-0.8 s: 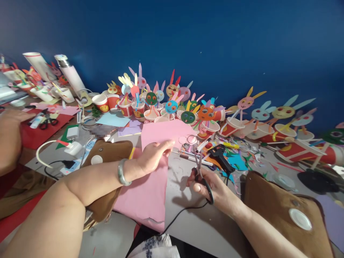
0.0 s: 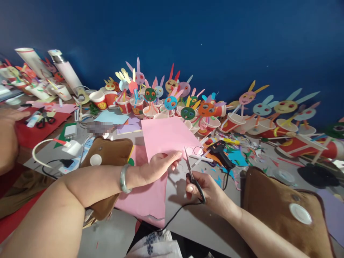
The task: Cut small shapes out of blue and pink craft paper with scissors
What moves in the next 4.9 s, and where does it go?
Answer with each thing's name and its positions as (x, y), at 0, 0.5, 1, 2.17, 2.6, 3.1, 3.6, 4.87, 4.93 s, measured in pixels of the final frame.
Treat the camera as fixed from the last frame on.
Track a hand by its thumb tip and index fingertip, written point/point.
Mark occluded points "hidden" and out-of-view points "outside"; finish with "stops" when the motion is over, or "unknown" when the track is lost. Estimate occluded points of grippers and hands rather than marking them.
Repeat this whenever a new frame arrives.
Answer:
black-handled scissors: (192, 176) (192, 176) (192, 176) (195, 176) (196, 174) (195, 174) (206, 179) (203, 182) (203, 182)
pink paper sheet: (168, 138) (169, 140) (167, 143) (176, 147) (176, 144) (174, 148) (163, 139) (182, 143) (181, 143)
left hand: (184, 149)/(177, 164) (183, 148)/(180, 163) (186, 154)/(184, 173) (186, 158)/(182, 172) (186, 156)/(182, 171) (184, 159)/(181, 170) (166, 152)/(170, 156) (170, 157)/(161, 160) (170, 157)/(161, 160)
right hand: (184, 186)/(189, 189) (183, 184)/(190, 191) (182, 181)/(190, 192) (184, 179)/(198, 186) (185, 175)/(199, 186) (184, 176)/(199, 186) (193, 187)/(207, 184) (199, 195)/(211, 201) (199, 194)/(211, 201)

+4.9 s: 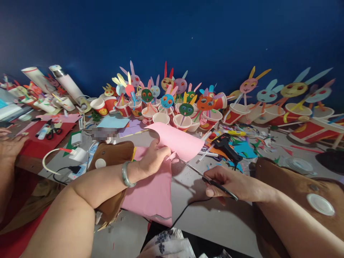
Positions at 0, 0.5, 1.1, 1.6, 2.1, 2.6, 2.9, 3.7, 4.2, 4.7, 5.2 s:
black-handled scissors: (206, 178) (207, 177) (204, 175) (204, 174) (210, 176) (216, 192) (228, 203) (213, 163) (207, 167) (201, 173) (196, 177)
pink paper sheet: (178, 141) (179, 139) (179, 140) (179, 138) (179, 143) (177, 150) stops
small pink paper piece with drawn circles: hidden hidden (182, 162) (183, 160) (185, 166) (165, 228) (184, 165) (192, 170) (191, 178) (185, 160) (185, 161)
left hand: (171, 155)/(162, 159) (171, 150)/(166, 156) (171, 152)/(165, 157) (176, 151)/(174, 160) (182, 159)/(184, 168) (175, 225)/(177, 218) (183, 158)/(179, 158) (195, 171)/(188, 164) (199, 177)/(190, 179) (188, 158)/(180, 157) (187, 159)/(179, 160)
right hand: (203, 191)/(217, 197) (198, 186)/(214, 194) (196, 185)/(214, 193) (195, 183)/(214, 188) (201, 183)/(216, 190) (217, 197)/(227, 199) (238, 233)/(241, 213) (195, 169)/(199, 176) (190, 174)/(198, 178) (189, 182)/(195, 178) (186, 187)/(193, 184)

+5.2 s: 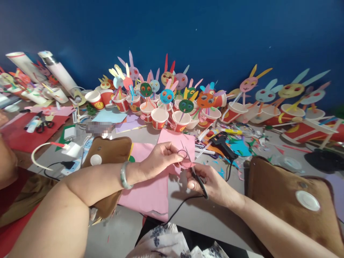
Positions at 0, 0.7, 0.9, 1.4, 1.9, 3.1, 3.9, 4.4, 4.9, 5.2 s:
right hand: (184, 184)/(191, 181) (185, 182)/(191, 182) (187, 182)/(191, 182) (188, 182)/(192, 182) (190, 182)/(192, 182) (190, 184)/(196, 185) stops

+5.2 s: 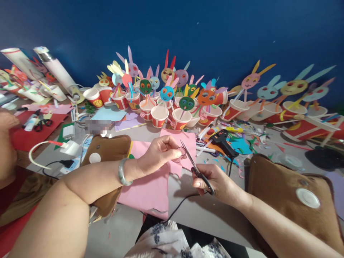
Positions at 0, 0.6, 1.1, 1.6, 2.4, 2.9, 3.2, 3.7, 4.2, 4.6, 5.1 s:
black-handled scissors: (197, 171) (197, 170) (198, 170) (198, 170) (204, 163) (204, 163) (207, 162) (196, 170) stops
small pink paper piece with drawn circles: (181, 153) (180, 152) (179, 151) (179, 151) (183, 166) (189, 164) (184, 151) stops
left hand: (183, 152)/(177, 152) (182, 150)/(177, 150) (182, 148)/(176, 148) (181, 147)/(176, 148) (190, 172)/(189, 166) (192, 171)/(185, 168) (191, 155)/(185, 158) (188, 156)/(187, 156) (188, 157)/(186, 158) stops
right hand: (192, 183)/(197, 185) (190, 180)/(198, 185) (190, 178)/(199, 185) (189, 178)/(199, 186) (187, 170)/(192, 172) (187, 171)/(196, 175) (193, 169)/(195, 168) (186, 179)/(191, 178) (185, 182)/(193, 181) stops

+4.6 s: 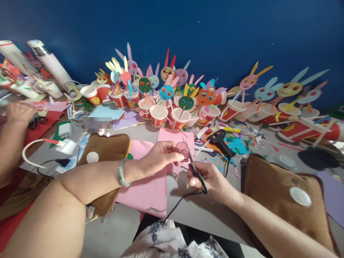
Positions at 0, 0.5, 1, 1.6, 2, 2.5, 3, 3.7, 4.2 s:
left hand: (188, 157)/(185, 157) (187, 156)/(183, 156) (185, 156)/(183, 157) (185, 155)/(181, 156) (183, 155)/(181, 155) (186, 156)/(181, 158) (185, 154)/(178, 157) (183, 152)/(177, 154) (184, 154)/(179, 158)

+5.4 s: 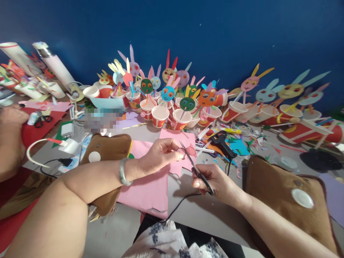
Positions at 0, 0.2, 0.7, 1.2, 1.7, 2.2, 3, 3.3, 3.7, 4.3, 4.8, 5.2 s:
black-handled scissors: (197, 171) (197, 171) (197, 173) (198, 173) (197, 172) (197, 172) (198, 172) (198, 172) (198, 172) (207, 163) (198, 169) (205, 159)
small pink paper piece with drawn circles: (183, 152) (183, 152) (184, 154) (184, 155) (183, 154) (182, 154) (181, 153) (181, 152) (181, 153) (185, 170) (184, 167) hidden
left hand: (185, 154)/(179, 156) (184, 154)/(179, 155) (185, 156)/(179, 157) (186, 157)/(180, 159) (186, 157)/(183, 159) (183, 157)/(180, 157) (182, 153)/(179, 156) (183, 153)/(177, 155) (185, 153)/(177, 155) (189, 172)/(182, 171) (185, 171)/(184, 172) (179, 178)/(174, 181)
right hand: (190, 182)/(198, 185) (191, 182)/(198, 186) (189, 183)/(197, 184) (190, 184)/(198, 185) (190, 185)/(198, 185) (189, 184)/(198, 186) (190, 184)/(199, 186) (189, 183)/(198, 185) (191, 182)/(199, 186) (189, 172)/(191, 168) (184, 174)/(189, 178) (194, 163)/(196, 165)

